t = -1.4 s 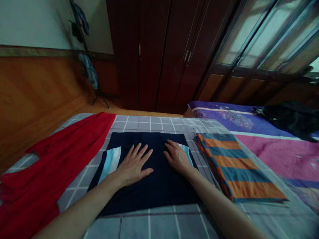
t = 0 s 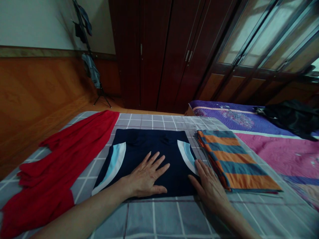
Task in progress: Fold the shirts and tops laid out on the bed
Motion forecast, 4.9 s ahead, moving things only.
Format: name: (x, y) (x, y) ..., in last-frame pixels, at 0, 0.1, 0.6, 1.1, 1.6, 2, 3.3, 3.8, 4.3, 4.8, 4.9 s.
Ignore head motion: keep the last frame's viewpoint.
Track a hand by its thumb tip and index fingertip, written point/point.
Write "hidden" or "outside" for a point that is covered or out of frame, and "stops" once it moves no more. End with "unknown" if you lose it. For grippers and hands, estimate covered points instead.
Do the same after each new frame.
navy top with light blue and white trim: (150, 158) (150, 158) (151, 163) (136, 160) (121, 157) (121, 155) (130, 161) (155, 172) (155, 172) (150, 161) (150, 161)
right hand: (191, 176)/(195, 162) (194, 170)/(199, 162) (192, 168)/(199, 171) unknown

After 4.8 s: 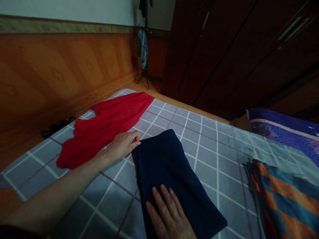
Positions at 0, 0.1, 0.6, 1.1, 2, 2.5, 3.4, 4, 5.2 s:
navy top with light blue and white trim: (170, 176) (172, 176) (182, 180) stops
left hand: (141, 142)/(138, 142) (141, 141)/(141, 142) (186, 167)/(190, 152) (189, 176)/(201, 162) (187, 178)/(198, 157) (183, 174)/(197, 157) (184, 174)/(192, 151) unknown
right hand: (155, 218)/(146, 205) (154, 218)/(146, 205) (150, 235)/(162, 188) (163, 203)/(159, 187) (158, 213)/(179, 179) (163, 209)/(183, 176) outside/(164, 231) outside outside/(163, 231)

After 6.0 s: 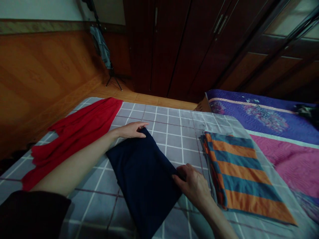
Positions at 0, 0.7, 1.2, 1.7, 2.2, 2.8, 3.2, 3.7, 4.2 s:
navy top with light blue and white trim: (145, 176) (148, 180) (171, 189) (174, 190) (280, 193) (258, 180) (261, 180) (259, 180) (253, 172)
left hand: (145, 137)/(150, 125) (144, 145)/(146, 142) (154, 151)/(152, 139) (151, 156)/(148, 154) (223, 132)/(218, 125) (231, 139)/(232, 133) (227, 136)/(231, 130) (227, 141)/(233, 138) (239, 219)/(247, 212)
right hand: (177, 175)/(178, 173) (174, 180)/(175, 180) (198, 189)/(197, 184) (203, 193)/(197, 190) outside (296, 214)/(297, 217) (289, 217)/(295, 231) (272, 217)/(269, 226) (290, 215)/(286, 222)

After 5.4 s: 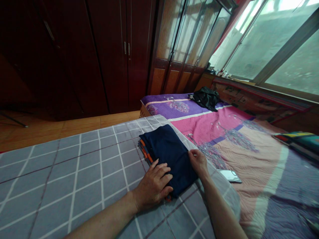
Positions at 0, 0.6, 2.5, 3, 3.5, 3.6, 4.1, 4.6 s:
navy top with light blue and white trim: (170, 154) (118, 165) stops
right hand: (190, 151)/(188, 153) (164, 140)/(167, 131) unknown

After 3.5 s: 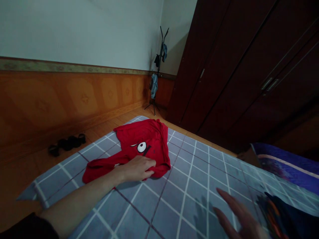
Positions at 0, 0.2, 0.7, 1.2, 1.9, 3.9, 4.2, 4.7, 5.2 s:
red shirt with cartoon eyes: (139, 147) (141, 161) (161, 184) (162, 211) (175, 200) (185, 181) (188, 178) (193, 177) (193, 177)
left hand: (153, 173)/(150, 174) (166, 206)/(165, 202) (159, 173)/(162, 175) (143, 156)/(144, 145) (142, 146)/(139, 148) (173, 123)/(170, 123) (170, 130)/(168, 129) (169, 130)/(168, 127) (170, 131)/(170, 130)
right hand: (216, 210)/(216, 192) (186, 195)/(182, 183) (206, 208)/(201, 205) (235, 236)/(225, 226) (214, 169)/(210, 173) (241, 158)/(235, 161) (230, 160)/(230, 160) (234, 161)/(232, 159) (231, 157)/(227, 160)

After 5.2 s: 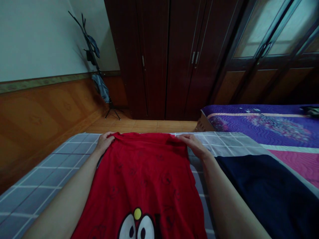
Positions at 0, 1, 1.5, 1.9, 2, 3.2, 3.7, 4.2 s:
left hand: (115, 137)/(117, 135) (115, 136)/(117, 135) (109, 132)/(111, 130) (110, 128)/(109, 130) (110, 128)/(108, 130) (117, 133)/(116, 132) (117, 131)/(116, 132) (125, 133)/(124, 133)
right hand: (176, 137)/(175, 140) (176, 142)/(175, 143) (192, 130)/(194, 133) unknown

